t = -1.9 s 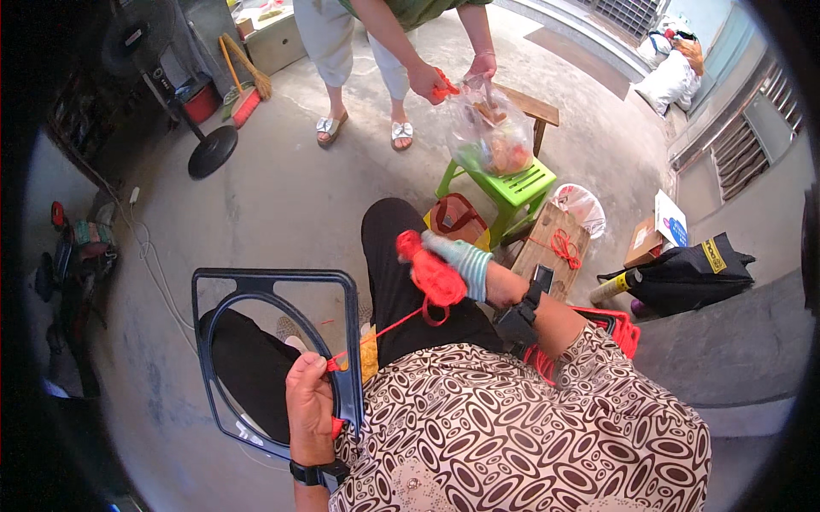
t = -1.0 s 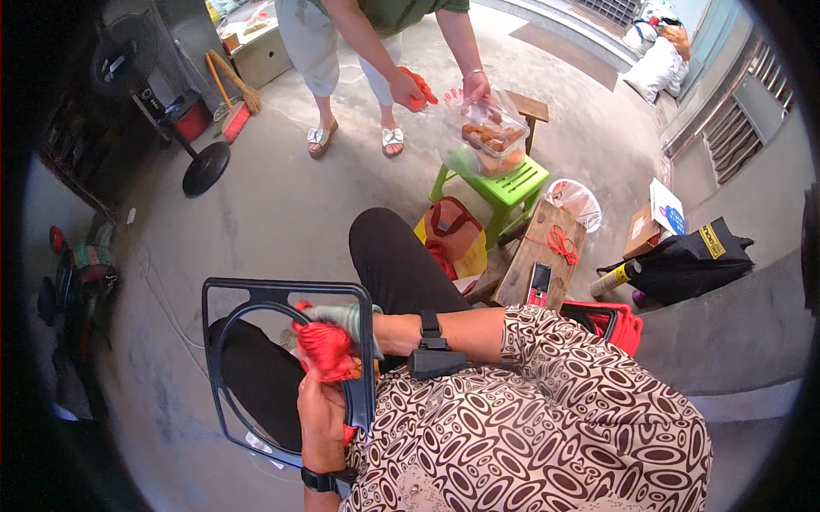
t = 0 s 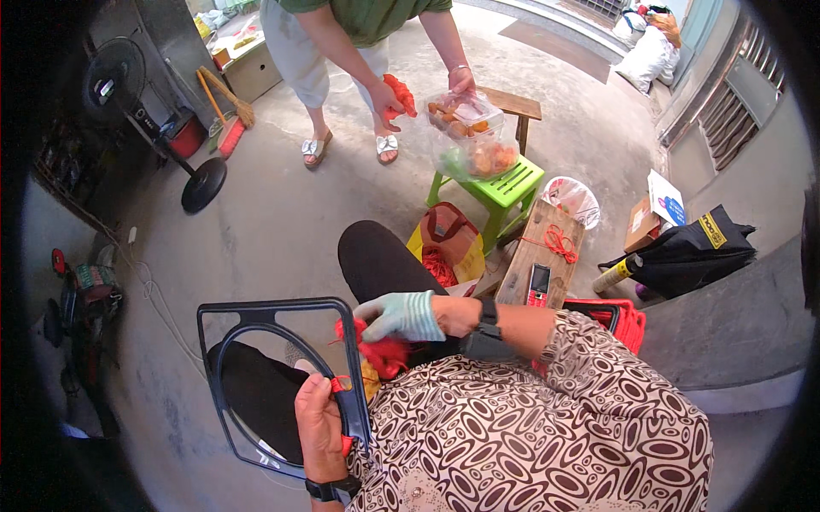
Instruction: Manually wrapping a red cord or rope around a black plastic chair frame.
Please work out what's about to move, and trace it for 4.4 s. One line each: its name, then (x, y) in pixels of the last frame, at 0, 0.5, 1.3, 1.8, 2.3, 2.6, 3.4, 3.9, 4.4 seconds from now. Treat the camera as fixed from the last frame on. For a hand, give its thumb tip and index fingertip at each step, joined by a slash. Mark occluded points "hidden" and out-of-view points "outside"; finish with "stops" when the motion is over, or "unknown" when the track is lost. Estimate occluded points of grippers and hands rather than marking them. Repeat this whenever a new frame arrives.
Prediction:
bundle of red cord: (378, 348) (330, 357) (431, 310) (435, 285) (344, 342) (331, 355) (423, 319) (331, 340) (304, 330)
left hand: (323, 381)/(329, 377) (309, 365)/(322, 356) (328, 371)/(334, 370) (333, 375)/(339, 374) (333, 374)/(336, 378) (322, 365)/(338, 369) (330, 367)/(342, 368) (326, 375)/(336, 376) (316, 369)/(337, 367)
right hand: (366, 341)/(353, 336) (302, 354)/(306, 367) (411, 274)/(398, 305) (427, 243)/(404, 266) (346, 336)/(328, 322) (308, 338)/(312, 362) (424, 281)/(404, 305) (319, 326)/(303, 317) (315, 285)/(302, 298)

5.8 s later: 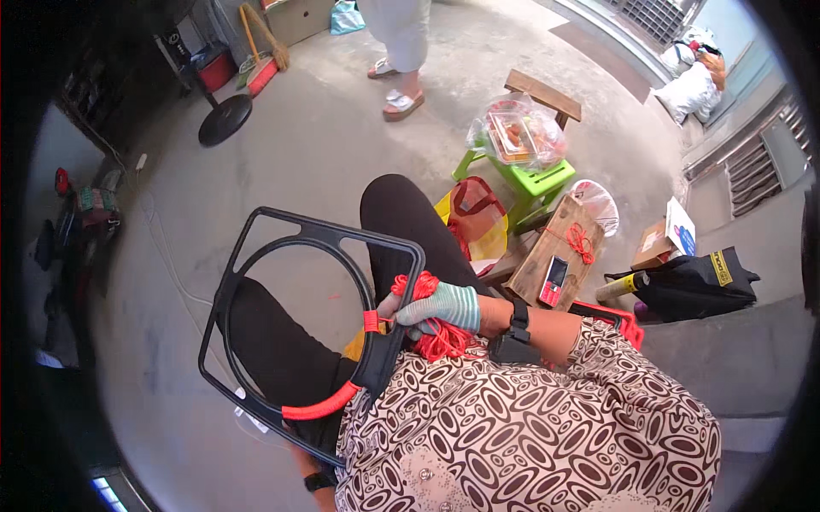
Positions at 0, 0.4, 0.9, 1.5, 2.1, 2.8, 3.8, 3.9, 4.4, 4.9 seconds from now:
black plastic chair frame: (305, 326) (303, 322) (301, 316) (299, 319) (296, 320) (306, 265) (286, 269) (291, 269) (292, 287) (306, 280)
bundle of red cord: (433, 320) (437, 317) (442, 317) (439, 321) (435, 318) (466, 288) (488, 309) (491, 312) (487, 307) (452, 287)
right hand: (402, 316)/(385, 314) (405, 310)/(390, 307) (409, 306)/(394, 305) (403, 310)/(391, 306) (400, 308)/(388, 308) (451, 252)/(423, 253) (471, 281)/(435, 277) (472, 284)/(435, 281) (478, 279)/(439, 278) (434, 261)/(406, 261)

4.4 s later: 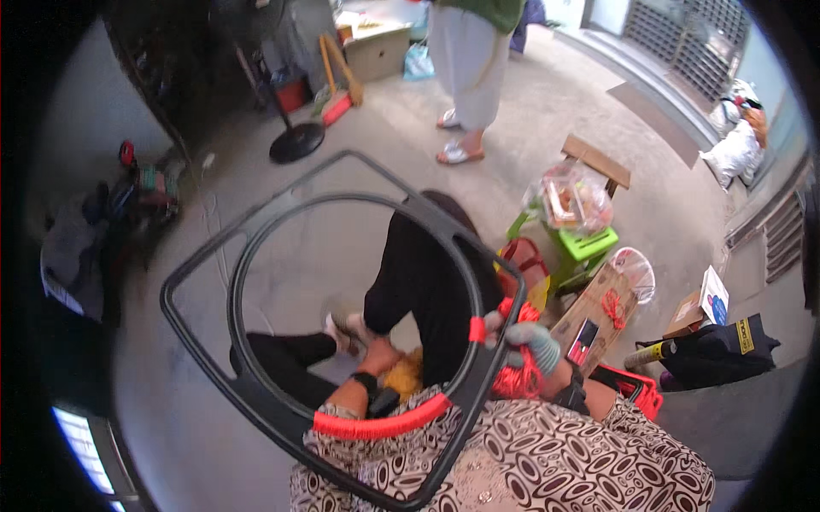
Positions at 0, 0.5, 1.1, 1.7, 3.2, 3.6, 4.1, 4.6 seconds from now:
black plastic chair frame: (351, 317) (363, 314) (332, 342) (334, 331) (347, 325) (340, 327) (342, 324) (346, 322)
bundle of red cord: (518, 358) (490, 338) (439, 347) (459, 322) (408, 285) (541, 275) (442, 324) (395, 329)
left hand: (402, 355)/(392, 349) (264, 337)/(267, 328) (372, 343)/(387, 345) (372, 345)/(377, 349) (377, 334)/(400, 340) (375, 332)/(392, 340) (389, 340)/(390, 342) (382, 332)/(404, 340)
right hand: (513, 334)/(480, 329) (477, 314)/(453, 312) (408, 346)/(397, 343) (468, 284)/(444, 290) (432, 254)/(420, 261) (547, 240)/(527, 253) (441, 299)/(429, 298) (395, 287)/(386, 305)

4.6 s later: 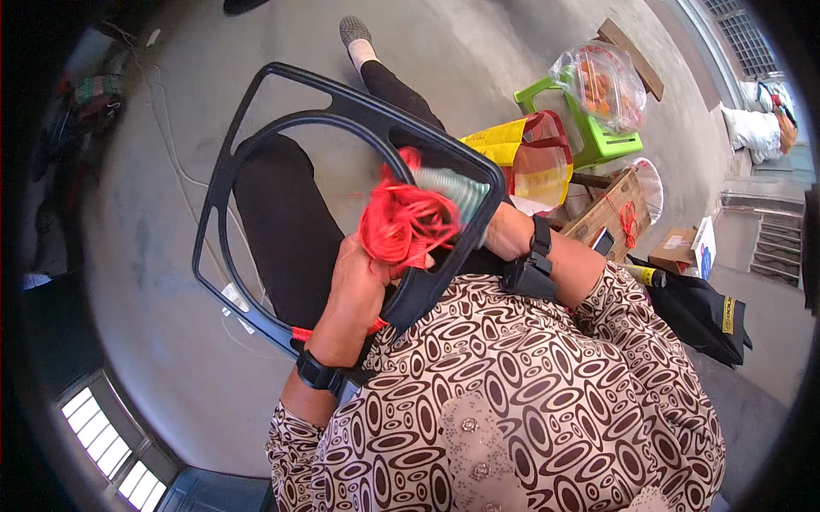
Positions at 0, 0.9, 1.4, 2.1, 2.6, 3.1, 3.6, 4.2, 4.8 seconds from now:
bundle of red cord: (405, 218) (574, 163) (524, 182) (418, 214) (510, 141) (546, 178) (445, 203) (394, 221) (537, 218)
left hand: (387, 222)/(414, 231) (393, 225)/(405, 227) (396, 228)/(401, 235) (392, 219)/(413, 234) (401, 234)/(424, 235) (395, 224)/(403, 233) (393, 229)/(400, 241) (385, 224)/(406, 235) (394, 221)/(411, 230)
right hand: (411, 157)/(391, 180) (574, 135)/(546, 137) (525, 153)/(509, 161) (410, 163)/(392, 192) (523, 110)/(495, 117) (568, 147)/(529, 156) (451, 180)/(427, 173) (410, 150)/(384, 163) (544, 164)/(508, 201)

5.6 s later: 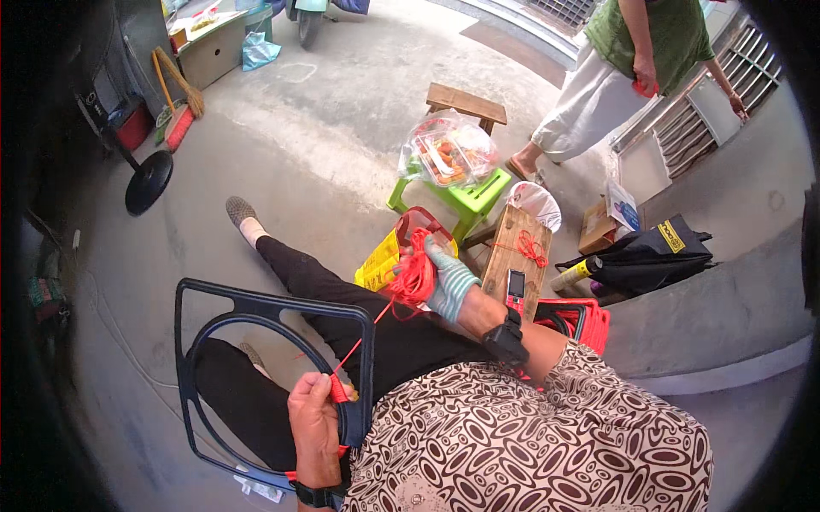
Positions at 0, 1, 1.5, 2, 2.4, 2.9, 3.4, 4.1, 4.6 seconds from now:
bundle of red cord: (414, 273) (326, 366) (379, 265) (487, 225) (373, 332) (327, 363) (438, 237) (339, 351) (327, 369)
left hand: (324, 376)/(327, 381) (308, 372)/(323, 361) (306, 372)/(337, 371) (314, 376)/(329, 374) (319, 376)/(324, 378) (302, 374)/(330, 366) (301, 377)/(330, 373) (321, 383)/(327, 386) (309, 379)/(336, 373)
right hand: (434, 234)/(413, 240) (303, 353)/(288, 340) (389, 225)/(364, 240) (487, 205)/(467, 213) (363, 303)/(357, 304) (305, 344)/(297, 357) (427, 216)/(413, 228) (346, 349)/(337, 344) (301, 323)/(298, 334)

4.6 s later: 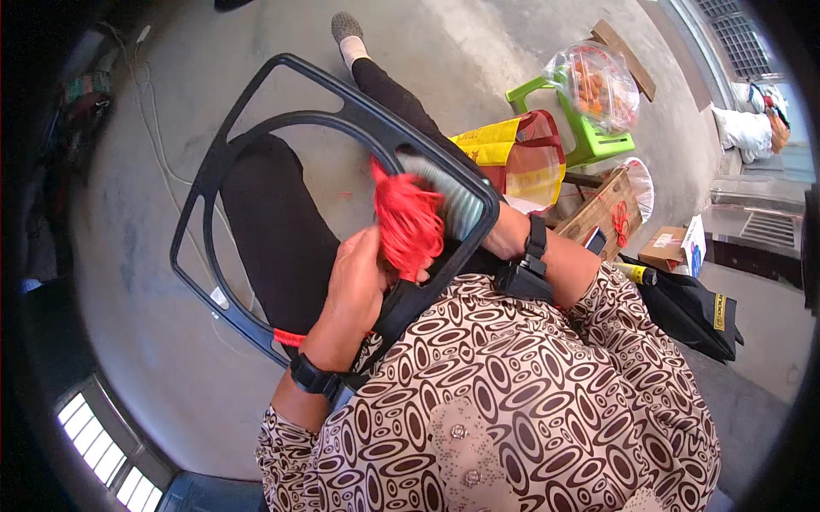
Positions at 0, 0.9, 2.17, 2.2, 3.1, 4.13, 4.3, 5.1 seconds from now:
bundle of red cord: (406, 220) (501, 197) (580, 186) (584, 191) (413, 223) (463, 223) (426, 200) (522, 150)
left hand: (378, 221)/(410, 228) (393, 228)/(398, 235) (378, 220)/(409, 232) (382, 220)/(410, 232) (373, 213)/(405, 220) (396, 225)/(403, 233) stops
right hand: (407, 154)/(392, 166) (512, 172)/(490, 170) (581, 138)/(557, 142) (581, 140)/(558, 146) (405, 170)/(378, 193) (469, 197)/(453, 178) (428, 191)/(406, 167) (521, 119)/(493, 123)

